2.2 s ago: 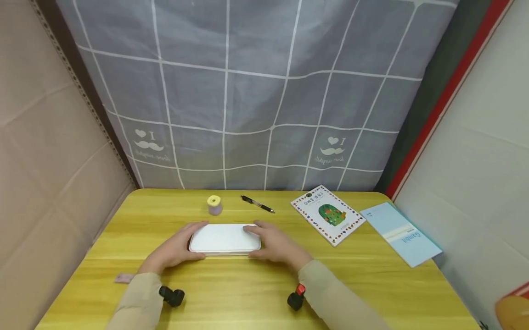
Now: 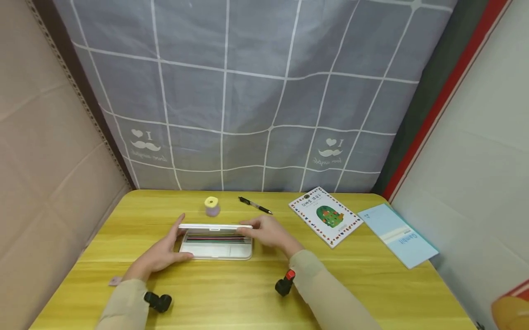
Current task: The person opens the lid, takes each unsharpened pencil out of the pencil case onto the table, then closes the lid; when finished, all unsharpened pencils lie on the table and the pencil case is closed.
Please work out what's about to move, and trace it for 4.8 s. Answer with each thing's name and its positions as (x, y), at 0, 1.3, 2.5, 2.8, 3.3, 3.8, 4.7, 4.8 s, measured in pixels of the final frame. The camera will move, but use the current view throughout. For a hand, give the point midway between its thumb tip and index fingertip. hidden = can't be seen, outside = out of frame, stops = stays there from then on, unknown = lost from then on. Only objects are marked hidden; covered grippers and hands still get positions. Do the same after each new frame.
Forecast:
tan pencil: (217, 236) (217, 236) (214, 236) (217, 235) (246, 225) (279, 228) stops
right hand: (235, 230) (252, 219) (236, 240) (236, 237) (268, 224) (297, 227) stops

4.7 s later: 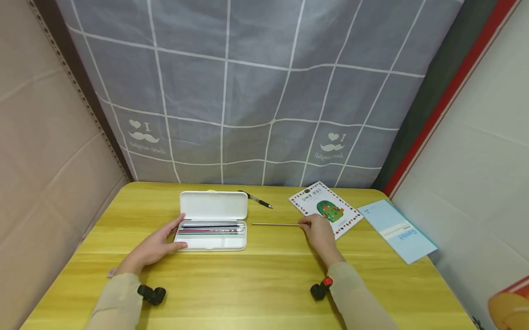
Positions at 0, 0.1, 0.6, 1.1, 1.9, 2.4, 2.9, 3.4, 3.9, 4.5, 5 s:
red pencil: (210, 230) (210, 230) (210, 230) (210, 230) (210, 230) (210, 230) (210, 230) (210, 230) (210, 230) (212, 227) (229, 223)
right hand: (299, 225) (299, 226) (300, 225) (295, 213) (251, 214) (236, 228) (234, 230) (233, 232) (233, 233) (235, 230) (254, 225)

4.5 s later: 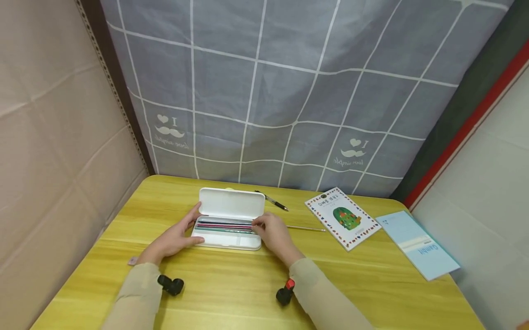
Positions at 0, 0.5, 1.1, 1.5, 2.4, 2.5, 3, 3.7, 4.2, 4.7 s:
red pencil: (230, 225) (247, 222) (278, 222) (291, 225) (296, 232) stops
right hand: (251, 229) (270, 225) (299, 224) (314, 228) (318, 235) (318, 235) (318, 236) (319, 236) (307, 215) (270, 218)

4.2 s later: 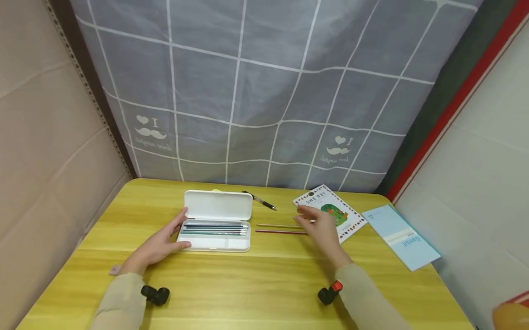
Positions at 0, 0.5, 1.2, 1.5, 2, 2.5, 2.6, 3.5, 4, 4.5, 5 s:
red pencil: hidden hidden hidden (215, 229) (215, 228) (216, 229) (216, 228) (241, 216) (267, 221) (280, 229) (283, 235)
right hand: (296, 213) (258, 218) (239, 230) (238, 230) (236, 233) (236, 233) (237, 233) (265, 218) (290, 223) (304, 231) (306, 237)

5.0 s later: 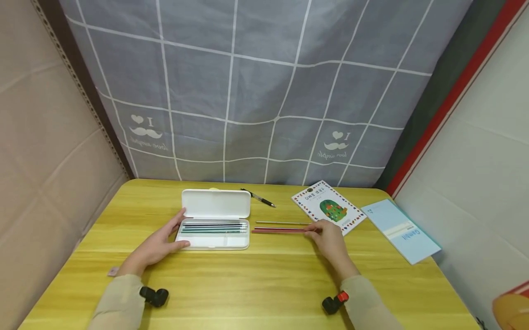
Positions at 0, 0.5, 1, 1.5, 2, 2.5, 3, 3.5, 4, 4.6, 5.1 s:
dark blue pencil: hidden (214, 224) (214, 224) (214, 224) (214, 224) (214, 224) (214, 224) (214, 224) (213, 226) (215, 225) (225, 224)
right hand: (305, 233) (306, 235) (307, 235) (308, 233) (302, 218) (269, 215) (241, 224) (236, 227) (235, 231) (236, 230) (248, 225)

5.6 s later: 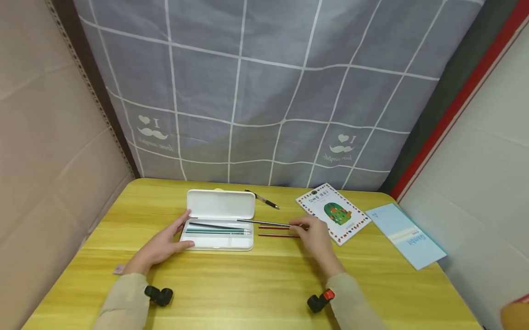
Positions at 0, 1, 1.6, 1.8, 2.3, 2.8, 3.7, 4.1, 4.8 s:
dark blue pencil: (267, 223) (289, 241) stops
right hand: (290, 227) (312, 243) (312, 244) (312, 244) (308, 236) (272, 225) (237, 230) (237, 230) (246, 228)

